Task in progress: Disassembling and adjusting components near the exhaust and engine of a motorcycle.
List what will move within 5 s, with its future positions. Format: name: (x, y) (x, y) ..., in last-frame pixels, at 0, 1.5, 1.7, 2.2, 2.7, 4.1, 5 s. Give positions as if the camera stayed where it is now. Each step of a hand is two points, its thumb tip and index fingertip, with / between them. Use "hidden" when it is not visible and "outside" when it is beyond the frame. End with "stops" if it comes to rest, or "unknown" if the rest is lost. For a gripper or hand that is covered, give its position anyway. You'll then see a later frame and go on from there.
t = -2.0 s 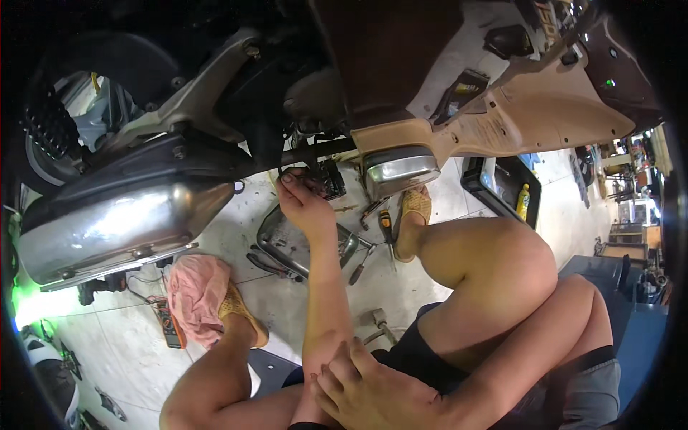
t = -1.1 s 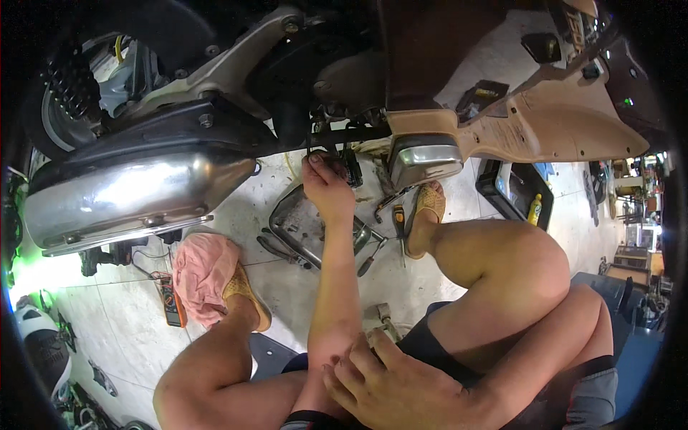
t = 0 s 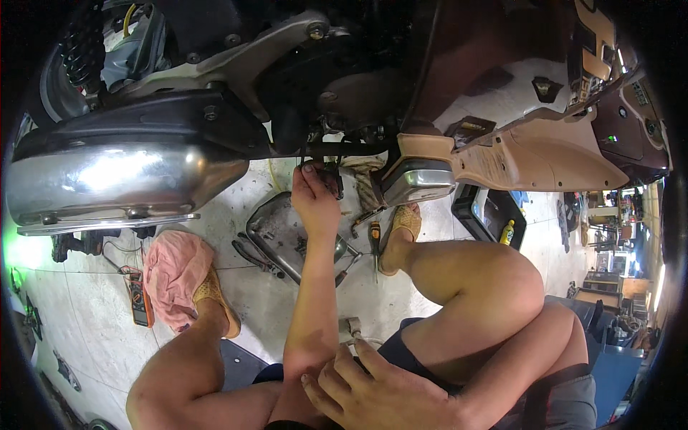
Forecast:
left hand: (306, 164)/(323, 170) (308, 165)/(324, 170) (307, 164)/(323, 170) (302, 168)/(317, 172) (306, 166)/(314, 168) (316, 189)/(327, 186) (314, 166)/(316, 158)
right hand: (353, 415)/(330, 391) (340, 404)/(318, 378) (342, 401)/(320, 375) (345, 399)/(317, 376) (359, 392)/(327, 373) (388, 388)/(362, 348) (399, 402)/(368, 373)

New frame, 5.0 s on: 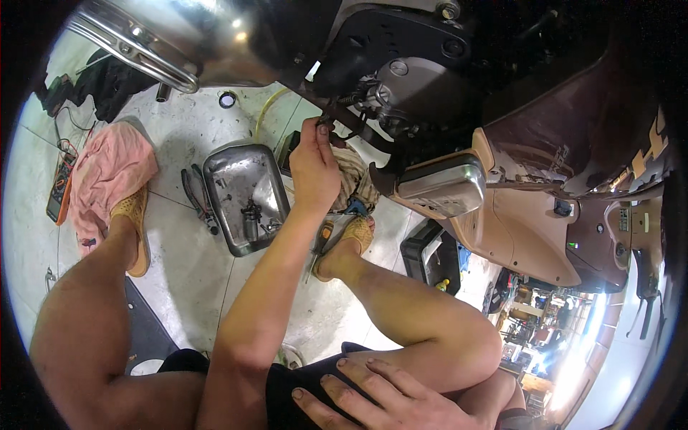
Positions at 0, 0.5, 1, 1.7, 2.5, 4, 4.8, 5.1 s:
bent metal wire bracket: (339, 124) (338, 126) (333, 126) (336, 125) (335, 125) (341, 121) (316, 200) (326, 240)
left hand: (324, 129)/(328, 123) (323, 126)/(330, 122) (320, 123)/(329, 123) (322, 124)/(332, 126) (322, 126)/(331, 124) (323, 126)/(331, 127) (313, 171)/(316, 186) (335, 197)/(329, 216)
right hand: (335, 422)/(307, 380) (333, 422)/(302, 383) (335, 420)/(301, 383) (337, 420)/(301, 385) (343, 422)/(302, 389) (332, 427)/(298, 380) (340, 386)/(323, 322) (360, 259)/(390, 201)

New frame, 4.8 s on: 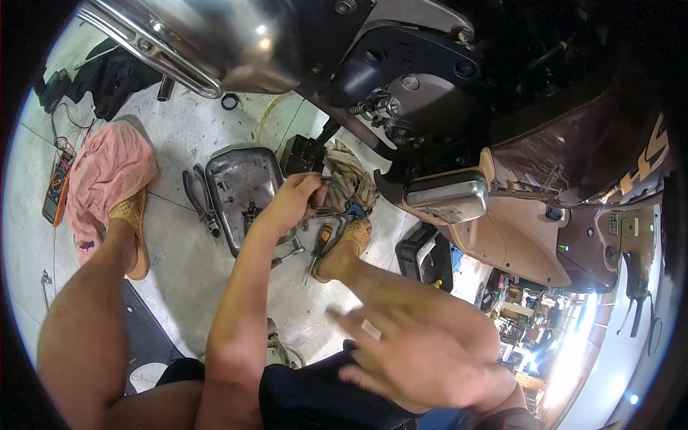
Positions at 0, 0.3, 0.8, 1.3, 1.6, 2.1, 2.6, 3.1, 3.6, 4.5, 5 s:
bent metal wire bracket: (320, 204) (333, 244) (325, 247) (303, 337) (309, 368) (333, 345) (390, 309) (638, 269) (637, 261) (604, 333) hidden
left hand: (317, 176)/(320, 191) (341, 203)/(336, 221) (322, 231)/(323, 244) (254, 203)/(250, 204) (245, 204)/(237, 204) (235, 203)/(226, 199) (269, 171)/(257, 158) unknown
right hand: (353, 383)/(335, 323) (368, 263)/(395, 208) (357, 272)/(355, 258) (327, 349)/(319, 338) (341, 383)/(332, 371) (363, 368)/(349, 360) (458, 296)/(439, 258) (613, 298)/(617, 237) (630, 279)/(632, 227) (618, 317)/(641, 251) outside/(601, 390)

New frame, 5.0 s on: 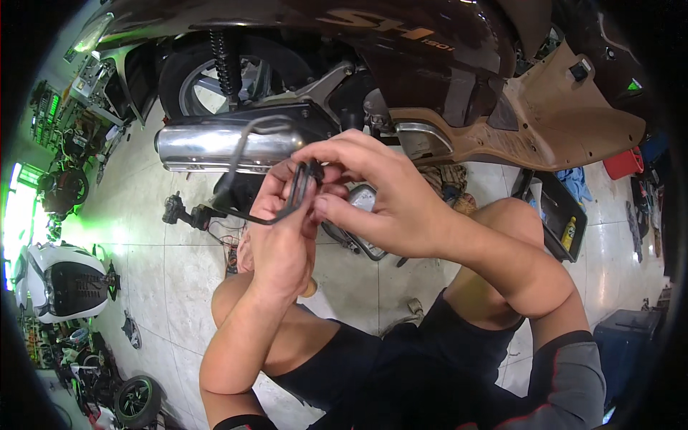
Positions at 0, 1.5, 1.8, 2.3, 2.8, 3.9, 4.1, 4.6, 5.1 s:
bent metal wire bracket: (263, 172) (485, 150) hidden hidden hidden hidden hidden hidden hidden
L-shaped metal socket wrench: (424, 210) (424, 210) (435, 208) (431, 211) (448, 228) (371, 140) stops
left hand: (305, 177)/(305, 165) (381, 261)/(383, 253) (445, 220)/(446, 212) (428, 221)/(423, 215) (444, 228)/(445, 228) (373, 142)/(370, 138) (374, 140)/(371, 137) (373, 141)/(368, 137) (371, 140)/(366, 141)
right hand: (327, 190)/(312, 159) (498, 132)/(487, 104) (437, 259)/(425, 251) (441, 244)/(430, 237) (420, 256)/(412, 249) (422, 270)/(406, 266) (421, 267)/(404, 263) (418, 270)/(400, 263) (417, 271)/(398, 264)

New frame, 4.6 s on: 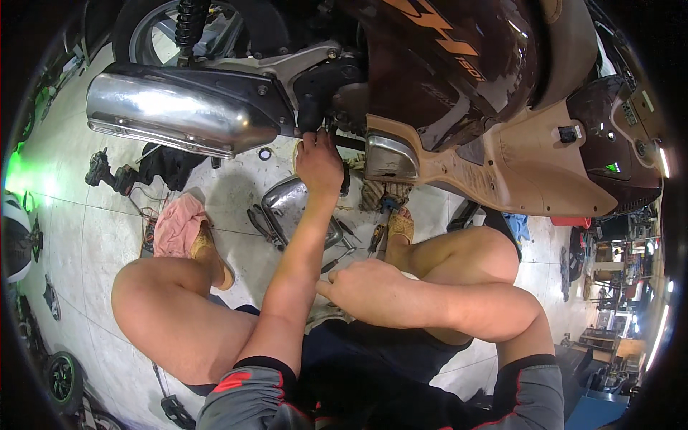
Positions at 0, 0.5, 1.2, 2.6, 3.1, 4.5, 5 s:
L-shaped metal socket wrench: (325, 129) (327, 130) (327, 133) (333, 200) (349, 172) (339, 158) (328, 158)
left hand: (329, 138)/(324, 132) (327, 136)/(321, 135) (326, 146)/(335, 159) (316, 179)/(317, 194) (298, 168)/(315, 182) (317, 163)/(307, 177) (317, 163)/(308, 179)
right hand: (353, 297)/(334, 287) (352, 298)/(332, 287) (346, 297)/(338, 287) (355, 298)/(352, 295) (356, 305)/(348, 299) (355, 309)/(348, 304) (359, 309)/(354, 304)

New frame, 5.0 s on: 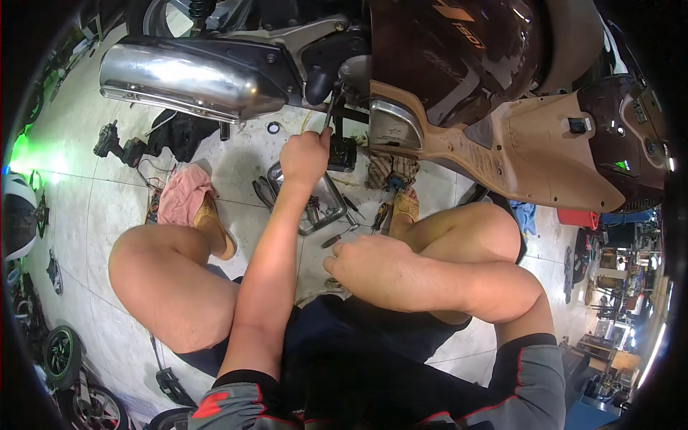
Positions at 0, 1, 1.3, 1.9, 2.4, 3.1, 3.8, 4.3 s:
bent metal wire bracket: hidden hidden (310, 224) (314, 222) (375, 130) (399, 135) (315, 228) hidden
L-shaped metal socket wrench: (329, 116) (329, 117) (329, 116) (329, 118) (329, 121) (331, 117) (331, 129) (332, 131)
left hand: (323, 134)/(314, 150) (326, 132)/(337, 142) (321, 128)/(333, 138) (325, 132)/(318, 140) (331, 135)/(343, 136) (327, 133)/(320, 139) (331, 133)/(335, 138) (336, 128)/(335, 133)
right hand: (355, 277)/(351, 273) (349, 236)/(339, 228) (343, 242)/(331, 236) (337, 224)/(322, 210) (383, 114)/(381, 96) (408, 121)/(409, 102) (334, 238)/(323, 225) (328, 228)/(314, 223)

